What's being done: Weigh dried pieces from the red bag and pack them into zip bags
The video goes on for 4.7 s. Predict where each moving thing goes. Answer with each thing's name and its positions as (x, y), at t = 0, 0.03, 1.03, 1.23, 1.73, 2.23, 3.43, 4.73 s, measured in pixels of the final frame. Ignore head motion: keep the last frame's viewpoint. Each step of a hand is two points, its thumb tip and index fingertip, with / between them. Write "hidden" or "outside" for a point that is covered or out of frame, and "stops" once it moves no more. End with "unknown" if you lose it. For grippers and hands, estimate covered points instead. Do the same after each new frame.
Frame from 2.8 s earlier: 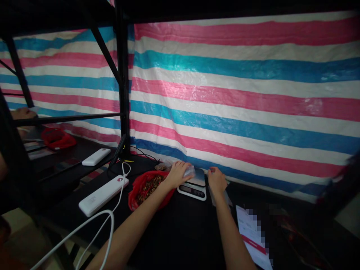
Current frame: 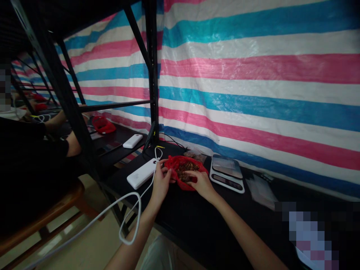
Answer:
small clear plastic cup: (188, 176) (188, 176) (220, 163) (228, 163) (245, 164) (254, 164) (238, 165) (251, 161)
clear zip bag: (226, 164) (226, 164) (226, 164) (226, 164) (226, 164) (231, 164) (227, 164) (234, 163)
left hand: (173, 168)/(168, 161) (173, 168)/(168, 161) (192, 184)/(194, 183) (187, 182)/(193, 177) (203, 187)/(201, 181) (233, 172)/(232, 159) (237, 172)/(232, 161) (245, 170)/(239, 160)
right hand: (188, 182)/(184, 172) (187, 182)/(184, 171) (217, 169)/(220, 160) (226, 166)/(229, 158) (241, 167)/(247, 160) (256, 168)/(258, 163) (238, 166)/(235, 158) (257, 163)/(257, 158)

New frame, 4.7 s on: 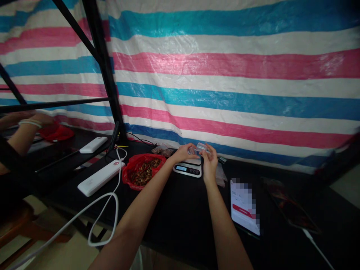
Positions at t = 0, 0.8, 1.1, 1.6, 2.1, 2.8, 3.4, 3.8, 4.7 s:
red plastic bag of dried pieces: (143, 171) (145, 174) (147, 175) (150, 172) stops
small clear plastic cup: (201, 149) (151, 170) (145, 176) (160, 169) (161, 170) (159, 170) (158, 169) (158, 169) (164, 158)
clear zip bag: (192, 152) (183, 156) stops
left hand: (199, 157)/(197, 149) (148, 162)/(150, 157) (147, 162)/(148, 162) (151, 157)/(153, 157) (154, 154)/(156, 159) (151, 151)/(156, 154) (150, 149)/(152, 156) (150, 149)/(153, 155) (149, 151)/(150, 154)
right hand: (204, 150)/(207, 145) (155, 175)/(148, 165) (150, 180)/(142, 172) (162, 173)/(159, 165) (163, 173)/(161, 170) (162, 174)/(157, 168) (159, 174)/(155, 164) (158, 174)/(155, 165) (165, 164)/(166, 154)

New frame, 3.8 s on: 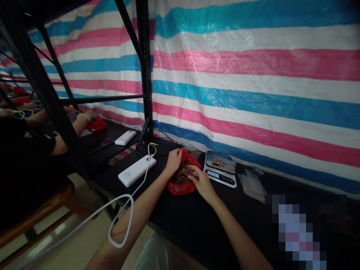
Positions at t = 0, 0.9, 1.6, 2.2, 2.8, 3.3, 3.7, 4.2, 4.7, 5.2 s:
red plastic bag of dried pieces: (183, 174) (183, 174) (176, 171) (176, 171) (176, 171) (176, 171) (176, 171) (182, 175) stops
small clear plastic cup: (190, 171) (203, 161) (229, 158) (251, 160) (239, 159) (251, 159) (252, 159) (198, 164) (191, 178) (186, 177)
clear zip bag: (220, 162) (220, 162) (220, 162) (232, 162) (232, 164) (232, 161) (228, 164) (225, 163) stops
left hand: (182, 149)/(184, 155) (180, 151)/(180, 153) (206, 163)/(210, 157) (235, 167)/(233, 157) (238, 168)/(236, 159) (237, 164)/(233, 153) (227, 158)/(223, 147) (173, 164)/(167, 152) (172, 172)/(169, 171) (173, 170)/(173, 172)
right hand: (190, 176)/(187, 166) (205, 168)/(203, 157) (234, 161)/(229, 155) (260, 164)/(250, 161) (247, 160)/(243, 155) (259, 162)/(257, 154) (262, 162)/(262, 154) (200, 170)/(198, 159) (195, 182)/(187, 173) (189, 182)/(182, 174)

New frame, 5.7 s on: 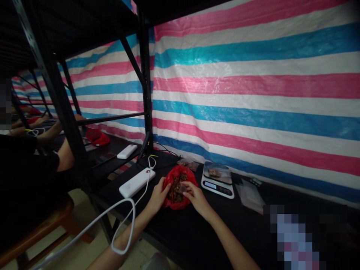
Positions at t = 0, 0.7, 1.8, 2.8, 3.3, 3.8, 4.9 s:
red plastic bag of dried pieces: (179, 187) (179, 186) (172, 185) stops
small clear plastic cup: (183, 187) (223, 167) (241, 171) (236, 168) (246, 170) (246, 174) (223, 203)
left hand: (170, 183)/(171, 183) (177, 186)/(177, 177) (228, 176)/(225, 165) (228, 172)/(228, 163) (232, 167)/(232, 159) (207, 173)/(212, 173) (202, 176)/(207, 176)
right hand: (183, 193)/(180, 184) (227, 170)/(223, 162) (248, 173)/(247, 170) (241, 173)/(237, 164) (246, 172)/(249, 170) (244, 173)/(252, 169) (224, 207)/(226, 193)

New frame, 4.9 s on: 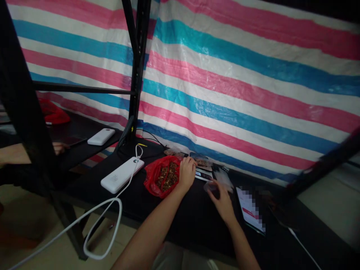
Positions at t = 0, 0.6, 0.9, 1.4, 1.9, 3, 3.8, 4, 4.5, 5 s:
small clear plastic cup: (209, 187) (205, 194) (205, 194) (205, 194) (205, 194) (204, 191) (201, 187) (199, 188) (198, 187) (191, 175)
left hand: (194, 166)/(198, 166) (196, 169)/(201, 171) (194, 168)/(199, 170) (197, 170)/(202, 172) (198, 169)/(201, 172) (195, 165)/(198, 168) (156, 167)/(157, 162) (157, 167)/(158, 165) (163, 176)/(163, 175) (166, 180)/(165, 179)
right hand: (210, 191)/(211, 180) (217, 169)/(216, 166) (214, 168)/(212, 168) (213, 162)/(211, 163) (208, 160)/(207, 157) (207, 199)/(201, 186) (199, 195)/(196, 185) (198, 196)/(193, 184) (196, 194)/(193, 184) (190, 182)/(188, 169)

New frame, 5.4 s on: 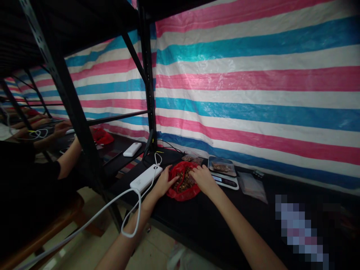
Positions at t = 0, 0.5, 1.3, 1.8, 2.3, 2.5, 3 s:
small clear plastic cup: (192, 176) (188, 180) (208, 166) (243, 164) (244, 161) (239, 161) (234, 162)
left hand: (178, 177)/(174, 166) (175, 174)/(178, 172) (175, 174)/(177, 169) (234, 176)/(230, 161) (231, 164)/(229, 155) (227, 166)/(226, 158) (236, 172)/(235, 162)
right hand: (193, 176)/(189, 175) (188, 184)/(183, 177) (209, 170)/(208, 161) (247, 166)/(245, 160) (249, 164)/(254, 161) (244, 164)/(245, 162) (240, 163)/(238, 158)

